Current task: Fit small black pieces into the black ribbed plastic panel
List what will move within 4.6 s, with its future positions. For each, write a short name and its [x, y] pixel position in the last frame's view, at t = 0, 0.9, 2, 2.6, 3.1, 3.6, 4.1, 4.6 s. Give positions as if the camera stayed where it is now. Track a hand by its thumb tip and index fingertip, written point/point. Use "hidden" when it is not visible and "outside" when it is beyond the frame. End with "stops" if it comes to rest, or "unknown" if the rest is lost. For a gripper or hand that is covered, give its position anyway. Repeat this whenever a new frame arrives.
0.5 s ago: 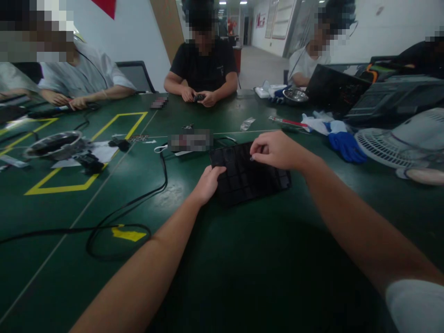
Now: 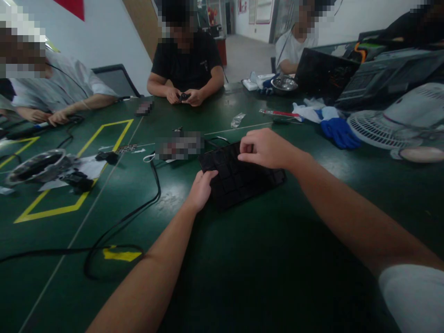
black ribbed plastic panel: [241, 176] [223, 173] [239, 175] stops
left hand: [213, 171]/[214, 173] [205, 171]/[206, 167] [214, 172]/[214, 174] [212, 171]/[211, 174] [216, 173]/[214, 172] stops

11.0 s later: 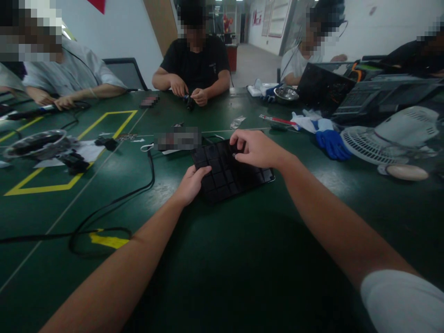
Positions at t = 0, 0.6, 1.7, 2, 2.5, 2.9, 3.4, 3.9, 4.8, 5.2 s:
right hand: [238, 157]/[232, 147] [238, 155]/[232, 147] [237, 156]/[232, 149] [233, 157]/[230, 150] [230, 153]/[230, 153] [232, 152]/[230, 153] [232, 157]/[231, 152] [233, 153]/[234, 152] [233, 156]/[231, 150] [233, 151]/[233, 151]

